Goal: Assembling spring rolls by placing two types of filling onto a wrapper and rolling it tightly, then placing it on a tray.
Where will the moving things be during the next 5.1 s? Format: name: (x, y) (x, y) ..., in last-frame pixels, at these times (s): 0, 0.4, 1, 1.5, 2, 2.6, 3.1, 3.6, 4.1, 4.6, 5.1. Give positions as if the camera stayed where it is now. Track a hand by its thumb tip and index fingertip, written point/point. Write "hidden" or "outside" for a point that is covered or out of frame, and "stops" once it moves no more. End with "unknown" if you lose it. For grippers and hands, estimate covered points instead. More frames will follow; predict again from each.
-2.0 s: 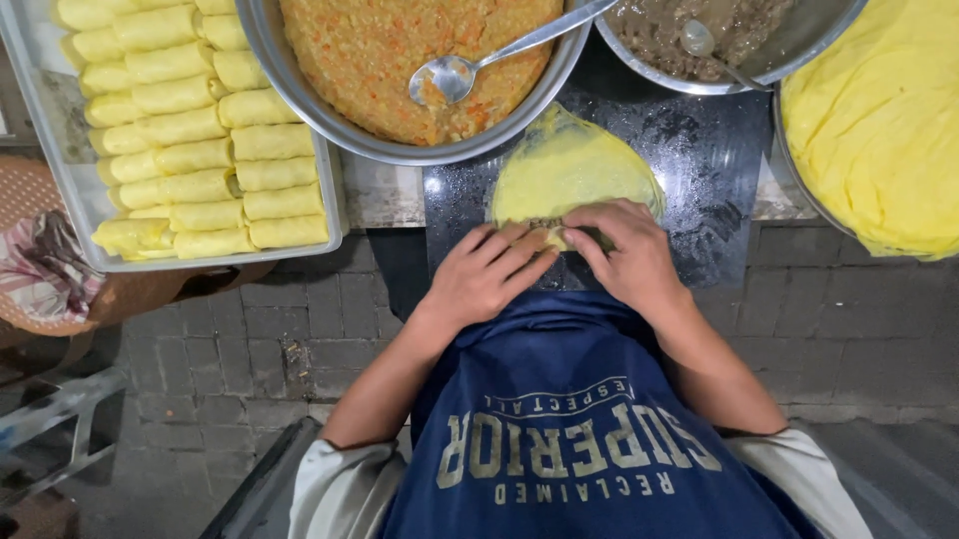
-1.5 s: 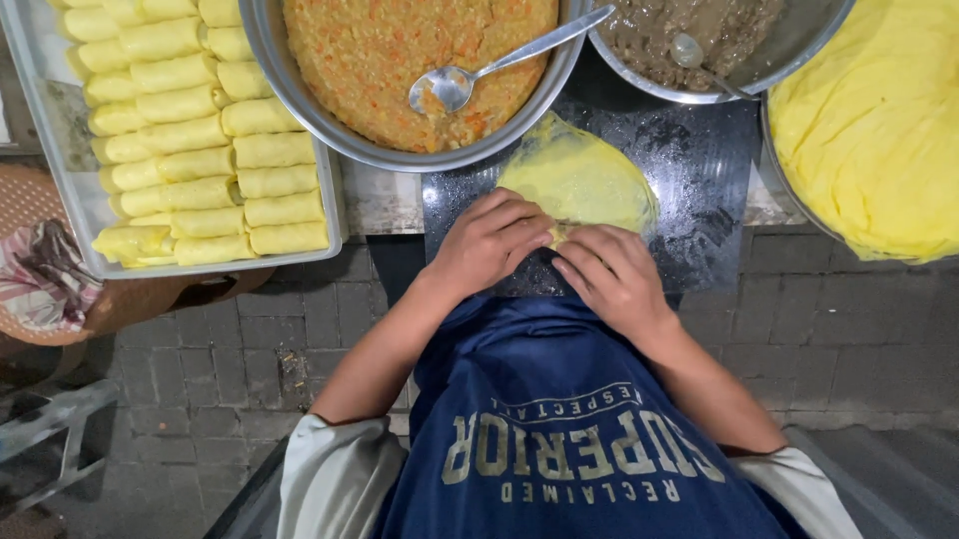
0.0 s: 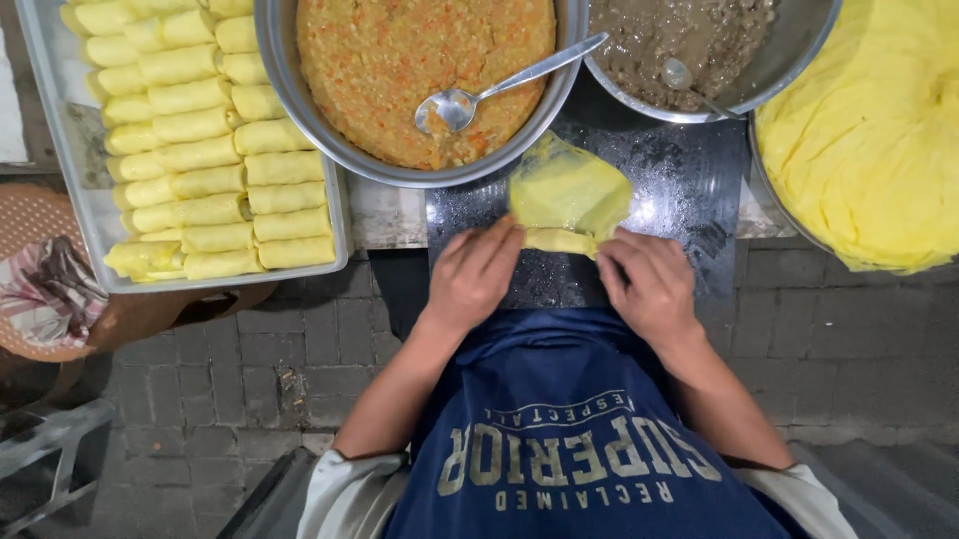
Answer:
yellow spring roll (filled wrapper): (566, 207) (565, 200) (564, 200) (564, 202) (565, 190) (568, 172) (578, 162) (587, 159) (591, 180) (546, 242) (209, 227)
yellow spring roll: (144, 258) (144, 258) (144, 258) (144, 258) (144, 258) (144, 258) (144, 258) (144, 258) (144, 258) (144, 258) (168, 252)
left hand: (522, 243)/(527, 230) (550, 260)/(565, 243) (552, 235)/(560, 200) (546, 242)/(542, 206) (554, 225)/(557, 188) (556, 189)/(559, 158) (552, 164)/(561, 136) (561, 162)/(571, 136) (585, 194)/(582, 144) (525, 256)/(517, 215) (176, 245)/(182, 247)
right hand: (599, 250)/(601, 247) (566, 258)/(567, 248) (564, 232)/(564, 203) (581, 245)/(595, 213) (584, 202)/(586, 188) (578, 198)/(572, 183) (595, 151)/(590, 138) (586, 163)/(580, 149) (589, 181)/(586, 168) (557, 250)/(551, 242) (205, 249)/(177, 220)

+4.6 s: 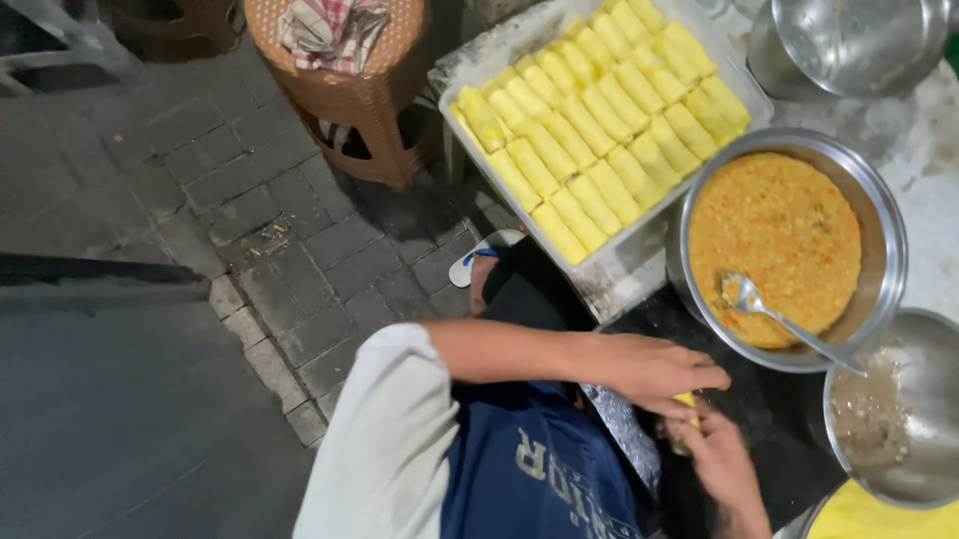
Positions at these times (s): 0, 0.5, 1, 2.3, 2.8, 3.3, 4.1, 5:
yellow spring roll (filled wrapper): (685, 416) (586, 176) (521, 81) (503, 131) (488, 101) hidden hidden hidden
yellow spring roll: (479, 118) (493, 133) (491, 120) (481, 145) hidden hidden hidden hidden
left hand: (690, 414)/(716, 389) (502, 136)/(492, 137) (490, 156)/(487, 138) (488, 112)/(495, 122) (457, 124)/(481, 109) (591, 325)/(633, 317) (665, 437)/(669, 411) (667, 436)/(665, 416)
right hand: (670, 426)/(665, 415) (589, 188)/(580, 151) (524, 93)/(535, 65) (474, 225)/(471, 177) (690, 435)/(682, 408) outside outside outside

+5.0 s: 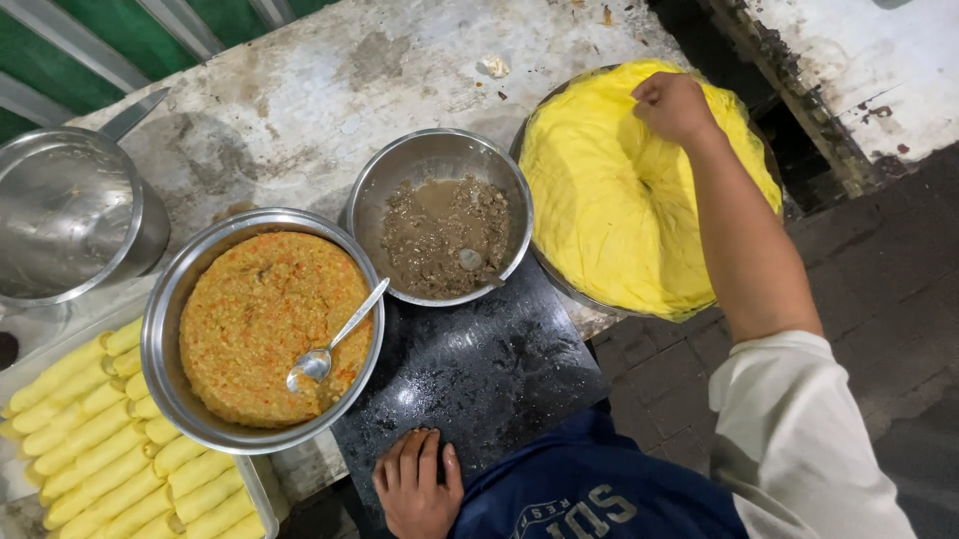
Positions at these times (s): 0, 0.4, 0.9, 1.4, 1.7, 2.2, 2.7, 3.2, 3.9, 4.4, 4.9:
left hand: (450, 446)/(437, 435) (451, 446)/(437, 435) (449, 445)/(438, 436) (448, 444)/(437, 434) (447, 443)/(435, 433) (447, 443)/(434, 434) (448, 447)/(436, 437) (450, 445)/(437, 434) (589, 338)/(589, 317) (575, 180)/(577, 140) (569, 184)/(579, 145)
right hand: (637, 104)/(635, 100) (569, 102)/(568, 101) (564, 100)/(568, 102) (572, 105)/(574, 102) (590, 139)/(588, 138) (600, 168)/(601, 163) (604, 131)/(595, 124) (568, 140)/(570, 144) (568, 116)/(570, 125) (571, 121)/(565, 109) (596, 162)/(585, 142)

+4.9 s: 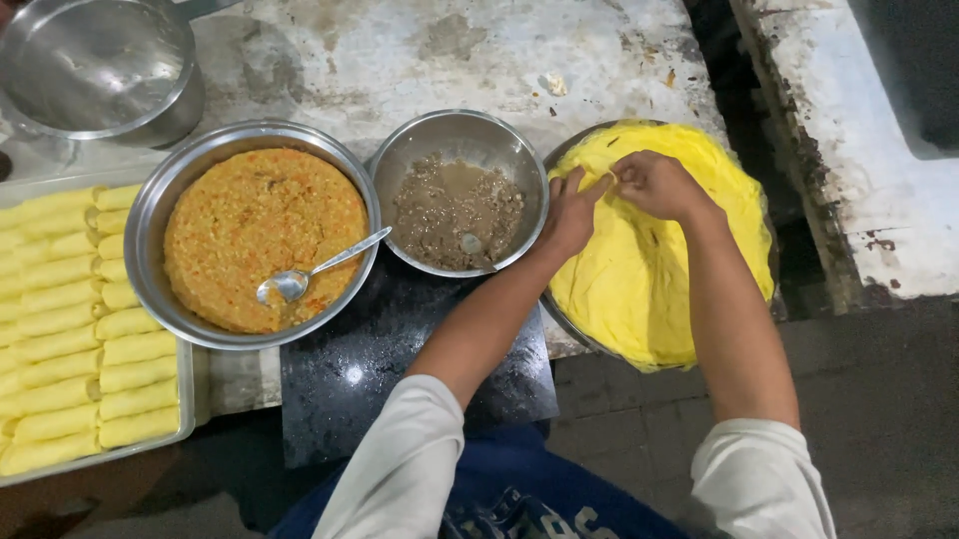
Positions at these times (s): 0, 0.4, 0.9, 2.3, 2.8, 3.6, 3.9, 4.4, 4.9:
thin round yellow wrapper: (659, 243) (656, 243) (655, 242) (654, 244) (649, 245) (649, 268) (650, 278) (639, 305) (431, 381)
left hand: (586, 208)/(608, 176) (589, 210)/(604, 180) (585, 214)/(601, 186) (589, 215)/(605, 194) (593, 219)/(607, 191) (602, 227)/(596, 170) (592, 214)/(598, 193) (566, 280)/(574, 264) (372, 342)/(383, 330)
right hand: (619, 193)/(615, 172) (619, 180)/(617, 181) (642, 132)/(642, 141) (637, 127)/(647, 119) (647, 176)/(624, 150) (644, 203)/(637, 196) (663, 211)/(657, 208) (684, 251)/(678, 264) (498, 339)/(491, 342)

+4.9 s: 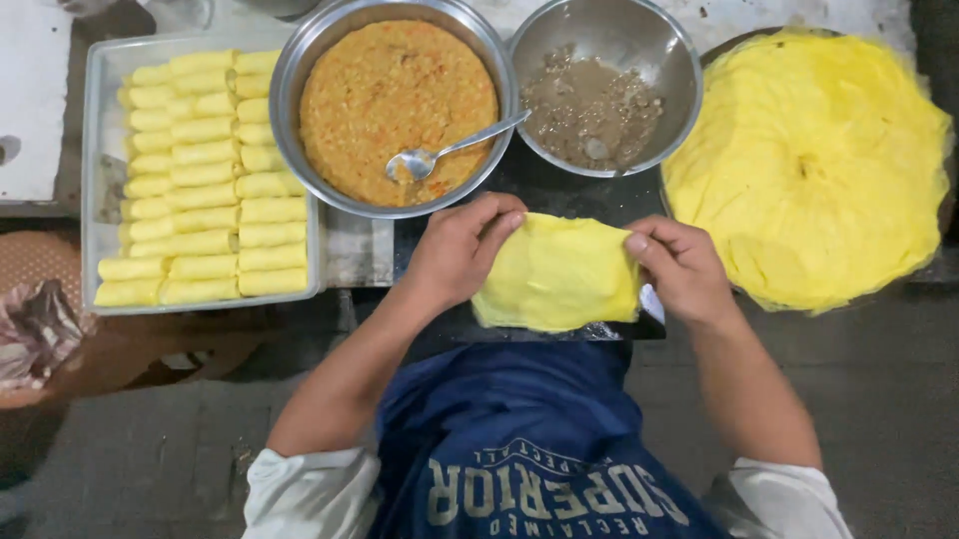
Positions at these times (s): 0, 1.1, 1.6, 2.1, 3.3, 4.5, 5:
thin round yellow wrapper: (557, 273) (524, 256) (524, 261) (516, 253) stops
long metal spoon: (451, 148) (451, 148) (451, 148) (451, 148) (452, 170) (549, 266) (548, 272)
left hand: (519, 216)/(528, 207) (499, 246)/(496, 207) (502, 269)/(488, 225) (485, 288)/(470, 248) (475, 266)/(429, 216) (528, 279)/(532, 255) (511, 282)/(530, 259)
right hand: (633, 240)/(623, 243) (551, 238)/(561, 205) (532, 211)/(537, 199) (514, 197)/(513, 180) (498, 170)/(460, 165) (560, 275)/(554, 277) (567, 282)/(554, 274)

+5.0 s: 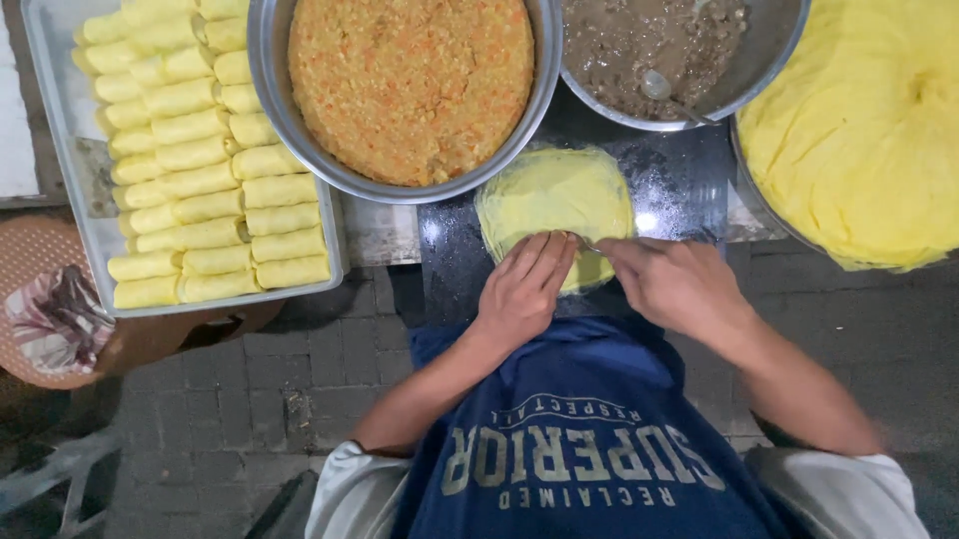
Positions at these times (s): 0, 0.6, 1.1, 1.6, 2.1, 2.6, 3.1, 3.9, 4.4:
long metal spoon: (595, 246) (613, 200) (462, 112) (470, 130) (460, 146) (476, 132) (589, 236) (588, 246) (607, 230)
left hand: (556, 268)/(576, 238) (563, 267)/(566, 245) (525, 258)/(537, 249) (553, 264)/(567, 249) (545, 271)/(553, 253) (540, 273)/(558, 247) (520, 264)/(518, 258) (542, 264)/(536, 256) (538, 268)/(535, 257)
right hand: (619, 261)/(602, 249) (657, 217)/(632, 207) (523, 118)/(487, 98) (535, 126)/(510, 118) (514, 152)/(500, 144) (527, 118)/(498, 117) (627, 239)/(610, 229) (626, 247)/(605, 238) (648, 227)/(627, 226)

